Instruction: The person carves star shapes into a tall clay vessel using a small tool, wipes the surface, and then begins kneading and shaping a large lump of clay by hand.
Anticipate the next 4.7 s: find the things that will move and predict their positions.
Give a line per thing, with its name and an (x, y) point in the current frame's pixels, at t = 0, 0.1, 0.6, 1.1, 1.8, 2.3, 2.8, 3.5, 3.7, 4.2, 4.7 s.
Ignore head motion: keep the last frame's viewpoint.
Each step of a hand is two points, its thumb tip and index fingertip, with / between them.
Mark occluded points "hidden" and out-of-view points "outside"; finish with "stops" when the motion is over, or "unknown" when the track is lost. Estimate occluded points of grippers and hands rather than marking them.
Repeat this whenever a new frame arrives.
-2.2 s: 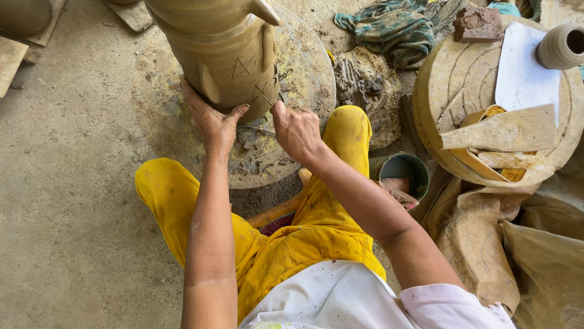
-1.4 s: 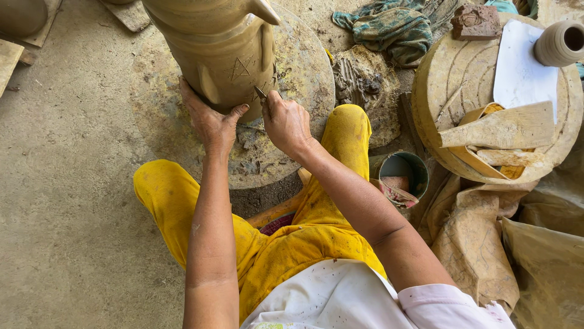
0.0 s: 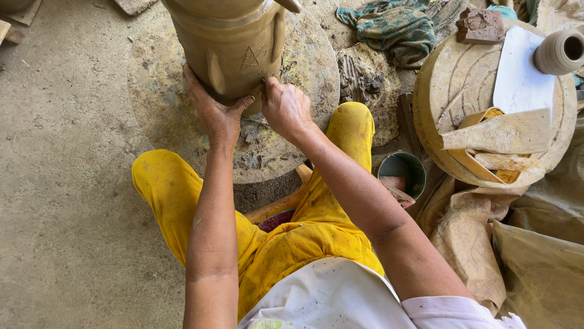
small metal carving knife: (265, 82) (265, 83) (271, 100) (269, 95) (266, 94) (275, 93) (270, 90) (266, 85) (267, 90) (266, 92) (263, 86)
right hand: (265, 88)/(273, 93) (264, 89)/(273, 92) (275, 107)/(284, 112) (271, 100)/(279, 110) (270, 97)/(279, 107) (278, 99)/(283, 105) (278, 96)/(280, 104) (275, 90)/(277, 96) (275, 94)/(279, 102) (270, 98)/(275, 107) (266, 92)/(273, 96)

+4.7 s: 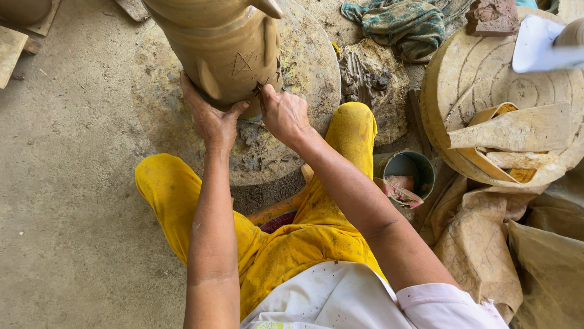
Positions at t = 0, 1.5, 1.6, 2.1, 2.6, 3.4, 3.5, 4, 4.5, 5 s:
small metal carving knife: (261, 89) (269, 105) (277, 107) (267, 99) (261, 98) (260, 100) (260, 102) (263, 102) (261, 108) (260, 106)
right hand: (264, 94)/(271, 98) (270, 111)/(279, 122) (281, 111)/(285, 123) (271, 101)/(268, 116) (263, 102)/(258, 116) (262, 101)/(260, 115) (264, 107)/(261, 121) (265, 108)/(261, 121) (264, 118)/(270, 126) (268, 117)/(271, 123)

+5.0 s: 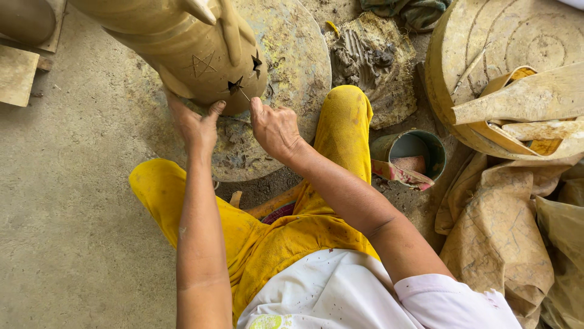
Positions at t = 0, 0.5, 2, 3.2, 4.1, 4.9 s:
small metal carving knife: (247, 98) (246, 98) (238, 92) (260, 100) (246, 93) (264, 147)
left hand: (229, 101)/(161, 79) (256, 153)/(237, 136) (267, 176)/(256, 156) (260, 180)/(238, 153) (259, 179)/(238, 154) (247, 167)/(224, 153)
right hand: (257, 108)/(261, 113) (252, 106)/(259, 111) (239, 95)/(248, 102) (264, 110)/(271, 113) (249, 99)/(257, 105) (260, 153)/(259, 153)

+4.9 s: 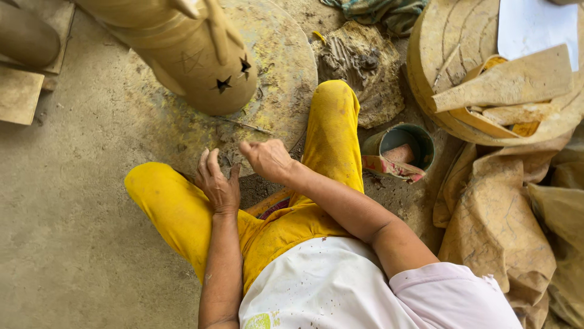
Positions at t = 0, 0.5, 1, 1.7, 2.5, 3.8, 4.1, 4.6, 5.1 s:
small metal carving knife: (253, 143) (257, 134) (255, 135) (256, 135) (235, 76) (225, 59) (226, 60) (222, 57) (220, 53)
left hand: (238, 165)/(216, 153) (245, 177)/(226, 161) (219, 148)/(212, 120) (233, 150)/(219, 116) (221, 150)/(192, 138) (233, 159)/(215, 146) (233, 158)/(215, 146) (226, 147)/(199, 133) (227, 109)/(159, 85)
right hand: (250, 150)/(249, 150) (260, 152)/(262, 149) (267, 151)/(271, 146) (265, 145)/(268, 139) (241, 82)/(246, 91) (232, 64)/(235, 71) (232, 63)/(234, 71) (231, 62)/(233, 72) (226, 56)/(233, 65)

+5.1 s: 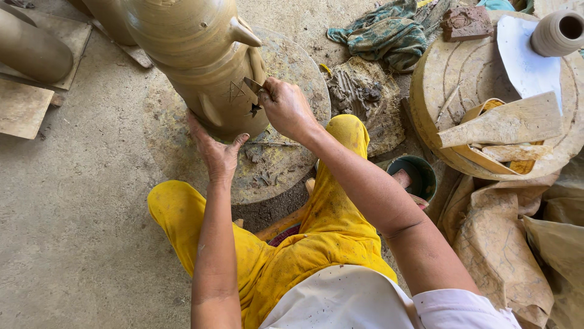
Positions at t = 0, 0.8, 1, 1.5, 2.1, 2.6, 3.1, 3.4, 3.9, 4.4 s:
small metal carving knife: (255, 87) (250, 87) (249, 88) (248, 89) (248, 90) (247, 91) (252, 95) (255, 101) (248, 100) (247, 97)
left hand: (250, 135)/(190, 110) (247, 129)/(191, 111) (248, 128)/(190, 111) (247, 128)/(190, 111) (248, 128)/(190, 111) (241, 117)/(170, 116) (240, 109)/(166, 111) stops
right hand: (261, 90)/(265, 98) (252, 89)/(259, 98) (253, 92)/(258, 100) (253, 93)/(256, 103) (251, 94)/(254, 106) (250, 95)/(253, 109) (259, 100)/(260, 115) (263, 109)/(272, 114) (259, 113)/(266, 111) (262, 111)/(266, 111)

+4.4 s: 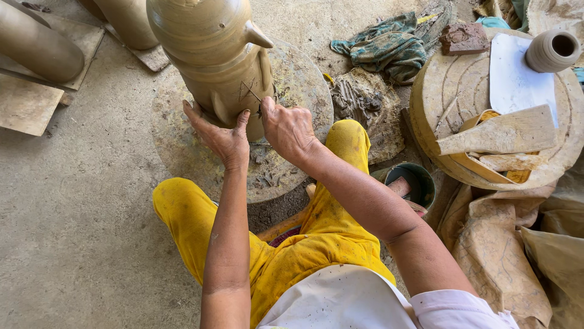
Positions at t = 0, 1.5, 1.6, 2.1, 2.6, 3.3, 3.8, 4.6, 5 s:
small metal carving knife: (257, 98) (256, 100) (257, 99) (265, 108) (265, 105) (261, 105) (256, 102) (262, 108) (259, 108)
left hand: (251, 109)/(182, 104) (253, 109)/(181, 103) (253, 109)/(181, 102) (254, 109)/(180, 98) (256, 108)/(182, 99) (253, 109)/(193, 95) (254, 109)/(195, 96) (255, 110)/(194, 99) (256, 110)/(195, 101)
right hand: (271, 111)/(274, 112) (273, 111)/(274, 111) (275, 113)/(276, 116) (274, 111)/(272, 122) (275, 109)/(271, 119) (270, 107)/(265, 116) (265, 105)/(260, 114) (267, 115)/(264, 127) (266, 116)/(266, 124)

